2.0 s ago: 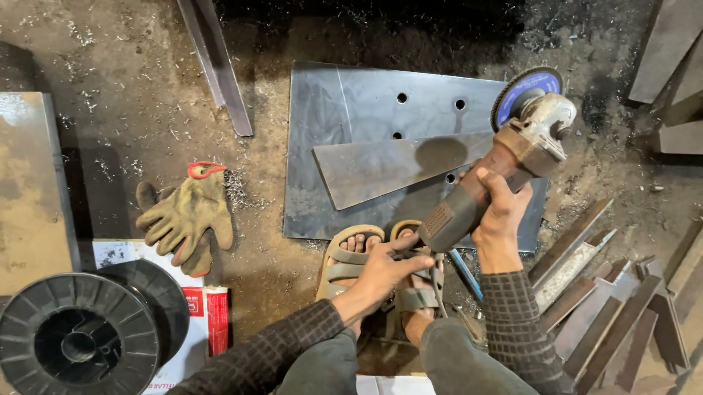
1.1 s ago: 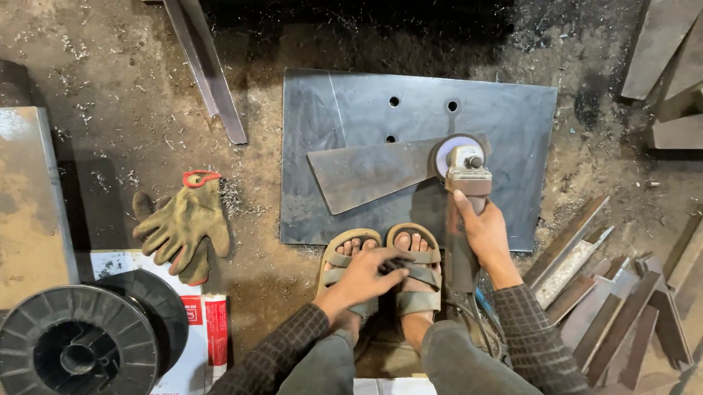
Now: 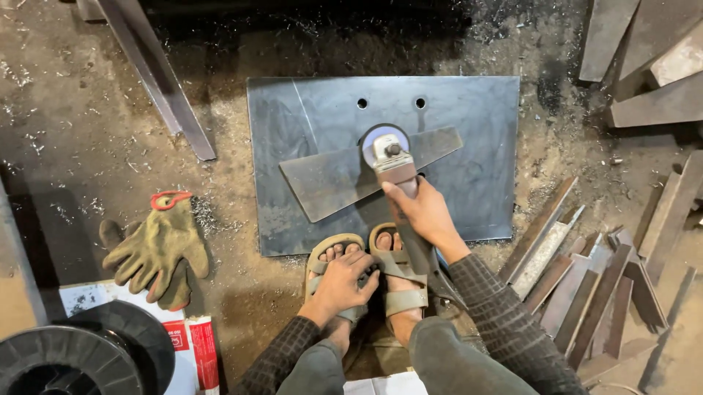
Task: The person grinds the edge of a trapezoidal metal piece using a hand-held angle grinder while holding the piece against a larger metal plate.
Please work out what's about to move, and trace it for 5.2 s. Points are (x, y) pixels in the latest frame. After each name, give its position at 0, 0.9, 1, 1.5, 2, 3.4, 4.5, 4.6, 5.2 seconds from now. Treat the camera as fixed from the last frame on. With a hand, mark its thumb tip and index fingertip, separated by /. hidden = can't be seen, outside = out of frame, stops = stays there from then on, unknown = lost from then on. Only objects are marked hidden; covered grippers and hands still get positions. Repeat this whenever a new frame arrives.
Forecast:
angle grinder with purple disc: (400, 189) (429, 190) (416, 188) (482, 197) (488, 202) (496, 196) (470, 208) (484, 204) (463, 202)
right hand: (389, 186)/(404, 189) (416, 186)/(426, 196) (410, 188)/(420, 197) (472, 188)/(470, 205) (483, 188)/(475, 204) (490, 186)/(486, 199) (460, 206)/(468, 206) (474, 201)/(479, 207) (455, 201)/(463, 201)

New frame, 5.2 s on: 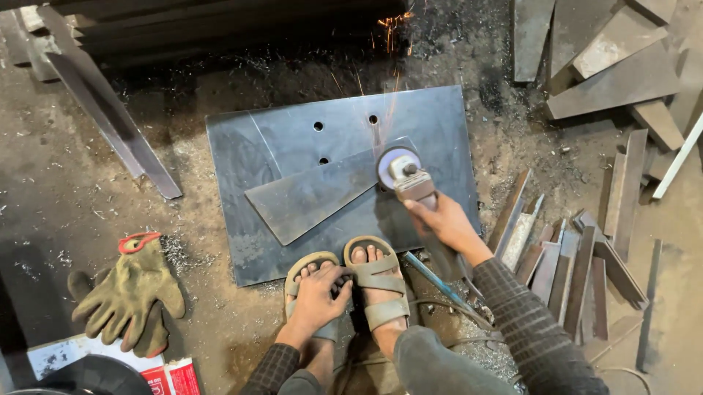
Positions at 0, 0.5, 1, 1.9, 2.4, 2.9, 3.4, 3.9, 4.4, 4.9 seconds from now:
angle grinder with purple disc: (421, 202) (437, 185) (457, 207) (364, 204) (426, 195) (385, 194) (390, 192) (396, 191) (353, 201) (358, 165)
left hand: (349, 285)/(348, 273) (347, 285)/(344, 273) (349, 286)/(347, 275) (338, 282)/(335, 273) (319, 273)/(317, 268) (320, 243)/(313, 241) (310, 244)/(303, 242) stops
right hand: (412, 203)/(422, 201) (427, 182)/(431, 190) (454, 199)/(447, 211) (354, 207)/(373, 201) (418, 192)/(420, 199) (376, 197)/(386, 193) (382, 191)/(389, 193) (386, 191)/(389, 196) (343, 206)/(358, 199) (347, 167)/(356, 171)

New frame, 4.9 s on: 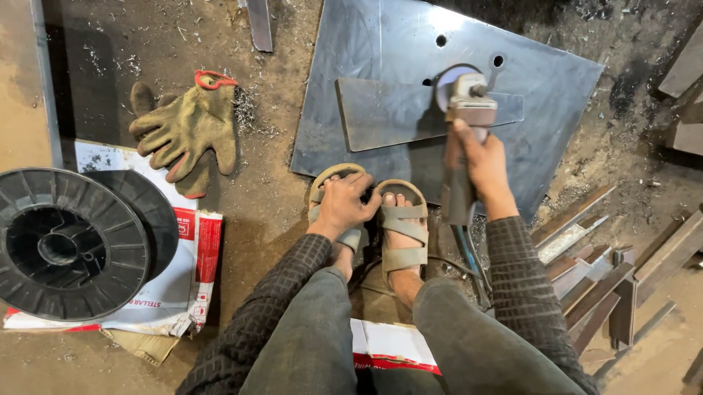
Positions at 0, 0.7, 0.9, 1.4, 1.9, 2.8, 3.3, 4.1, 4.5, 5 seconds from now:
angle grinder with purple disc: (467, 129) (403, 118) (414, 125) (438, 134) (388, 119) (399, 112) (393, 112) (403, 113) (394, 95) (454, 144)
left hand: (378, 192)/(371, 186) (381, 191)/(374, 184) (380, 190)/(374, 185) (381, 194)/(373, 189) (380, 194)/(374, 190) (385, 197)/(375, 193) (384, 196)/(374, 192) (382, 195)/(371, 191) (378, 193)/(368, 191) (363, 191)/(356, 190)
right hand: (458, 127)/(457, 134) (394, 120)/(412, 124) (401, 126)/(414, 133) (429, 134)/(438, 142) (374, 124)/(398, 125) (381, 115)/(410, 123) (376, 114)/(407, 121) (387, 121)/(416, 120) (379, 110)/(410, 100) (441, 159)/(462, 145)

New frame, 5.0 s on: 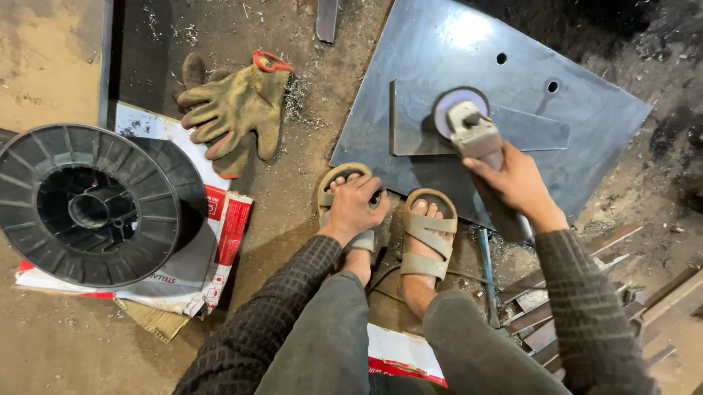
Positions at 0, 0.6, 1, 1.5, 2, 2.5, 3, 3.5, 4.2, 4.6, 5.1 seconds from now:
angle grinder with purple disc: (481, 151) (440, 135) (492, 161) (451, 171) (501, 178) (450, 165) (446, 123) (450, 125) (468, 138) (465, 161) (463, 186)
right hand: (468, 166)/(488, 152) (431, 138)/(446, 138) (482, 163)/(488, 162) (444, 177)/(461, 172) (490, 181)/(497, 180) (441, 171)/(456, 162) (435, 139)/(456, 127) (439, 142)/(456, 127) (455, 155)/(477, 139) (455, 177)/(476, 160) (453, 195)/(476, 185)

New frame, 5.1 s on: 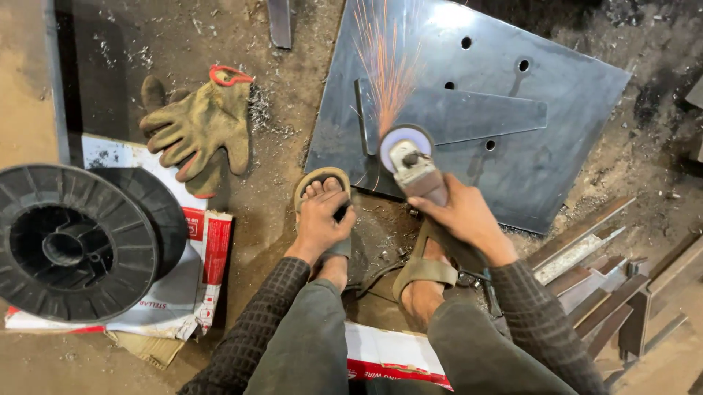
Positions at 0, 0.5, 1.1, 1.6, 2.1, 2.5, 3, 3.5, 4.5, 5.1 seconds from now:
angle grinder with purple disc: (426, 190) (482, 168) (450, 163) (425, 181) (414, 187) (402, 188) (474, 157) (454, 144) (516, 147) (454, 149)
right hand: (414, 200)/(441, 187) (473, 169)/(479, 170) (438, 169)/(455, 162) (410, 189)/(429, 182) (400, 197)/(427, 191) (386, 201)/(413, 187) (465, 155)/(470, 160) (449, 144)/(458, 149) (516, 138)/(509, 150) (444, 151)/(455, 151)

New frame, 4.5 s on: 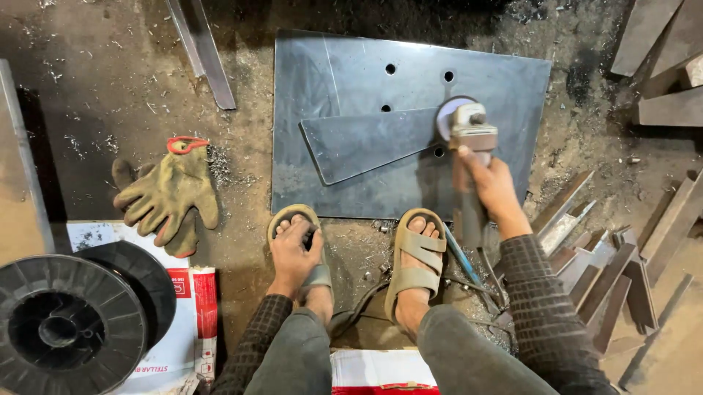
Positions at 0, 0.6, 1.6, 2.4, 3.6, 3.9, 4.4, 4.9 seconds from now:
angle grinder with purple disc: (471, 157) (410, 167) (479, 182) (476, 181) (498, 176) (457, 179) (466, 173) (356, 168)
left hand: (319, 231)/(313, 230) (316, 234)/(309, 236) (321, 233)/(314, 230) (316, 234)/(311, 232) (315, 236)/(310, 236) (313, 234)/(307, 234) (319, 232)/(311, 233) (309, 237)/(301, 240)
right hand: (468, 150)/(467, 160) (399, 171)/(414, 168) (472, 177)/(468, 188) (471, 174)/(468, 187) (494, 169)/(491, 178) (450, 180)/(461, 180) (455, 172)/(467, 172) (345, 182)/(370, 166)

